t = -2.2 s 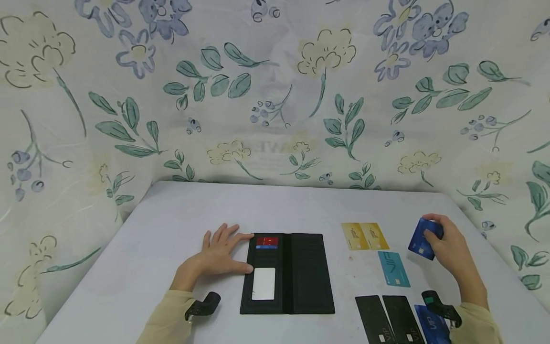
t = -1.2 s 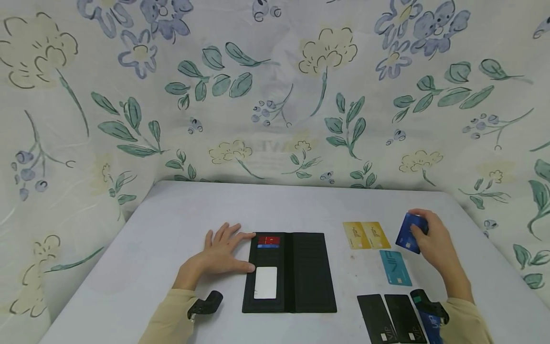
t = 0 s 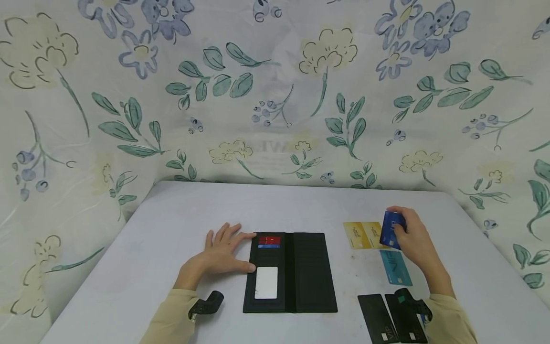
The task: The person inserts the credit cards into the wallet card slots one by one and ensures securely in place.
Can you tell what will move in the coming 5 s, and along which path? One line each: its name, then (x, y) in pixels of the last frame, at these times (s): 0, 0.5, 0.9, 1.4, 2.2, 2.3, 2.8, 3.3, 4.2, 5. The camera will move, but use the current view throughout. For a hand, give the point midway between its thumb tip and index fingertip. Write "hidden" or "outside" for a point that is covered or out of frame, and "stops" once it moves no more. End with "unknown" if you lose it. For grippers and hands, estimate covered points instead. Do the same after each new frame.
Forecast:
dark blue VIP card: (392, 230) (379, 230) (367, 229) (346, 224) (331, 219) (330, 219) (315, 216) (298, 218) (273, 229) (268, 236)
right hand: (376, 215) (364, 215) (352, 215) (333, 210) (318, 205) (316, 205) (302, 203) (286, 205) (258, 216) (254, 223)

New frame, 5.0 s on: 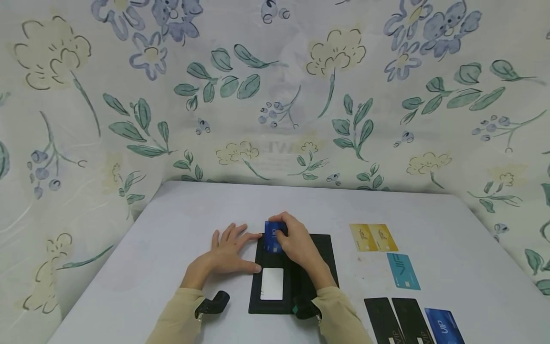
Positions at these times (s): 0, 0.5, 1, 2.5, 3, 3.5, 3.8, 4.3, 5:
right hand: (260, 224) (263, 224) (263, 223) (264, 226) (263, 229) (262, 229) (261, 231) (261, 239) (260, 241)

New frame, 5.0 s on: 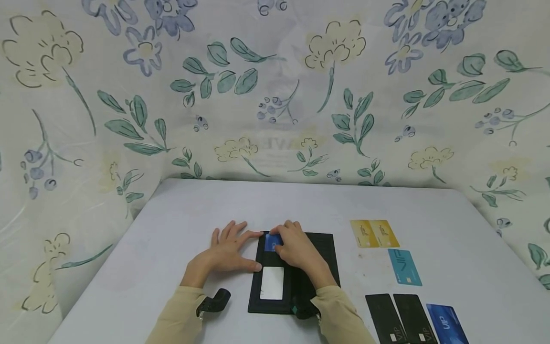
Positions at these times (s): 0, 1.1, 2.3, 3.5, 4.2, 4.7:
right hand: (260, 238) (259, 244) (258, 247) (254, 246) (296, 235) (343, 247)

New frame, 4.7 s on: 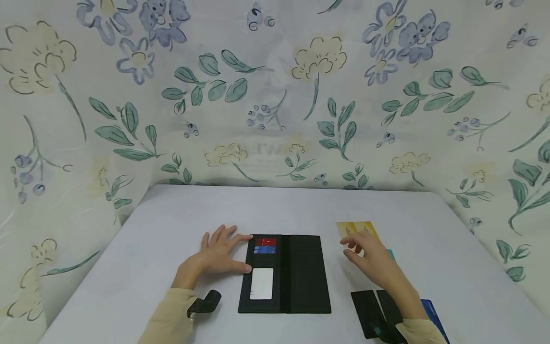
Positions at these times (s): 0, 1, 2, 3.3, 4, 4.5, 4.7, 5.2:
dark blue VIP card: (435, 317) (435, 317) (429, 329) (423, 305) (435, 329) (434, 333) (436, 331) (435, 325)
right hand: (329, 246) (387, 307) (401, 318) (395, 293) (408, 296) (405, 301) (406, 303) (408, 293)

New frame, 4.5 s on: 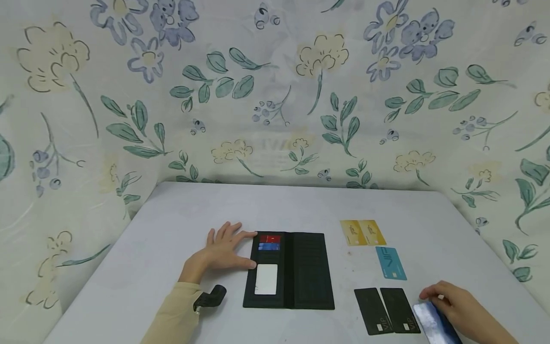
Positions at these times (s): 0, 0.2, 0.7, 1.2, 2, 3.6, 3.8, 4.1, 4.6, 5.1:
dark blue VIP card: (437, 324) (439, 323) (437, 316) (423, 301) (401, 284) (354, 269) (348, 266) (341, 261) (330, 252) (315, 240)
right hand: (408, 296) (410, 297) (411, 288) (399, 275) (382, 262) (340, 246) (335, 244) (329, 239) (318, 231) (304, 221)

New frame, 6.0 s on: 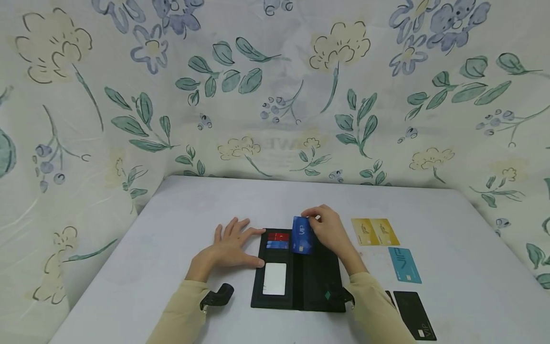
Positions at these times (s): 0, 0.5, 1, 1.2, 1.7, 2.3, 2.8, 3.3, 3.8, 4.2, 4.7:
dark blue VIP card: (302, 235) (294, 234) (289, 236) (285, 235) (278, 235) (277, 236) (277, 236) (276, 236) (277, 238) (276, 242) (277, 242)
right hand: (292, 215) (284, 214) (278, 217) (274, 217) (268, 218) (266, 220) (267, 220) (267, 221) (267, 222) (267, 228) (267, 229)

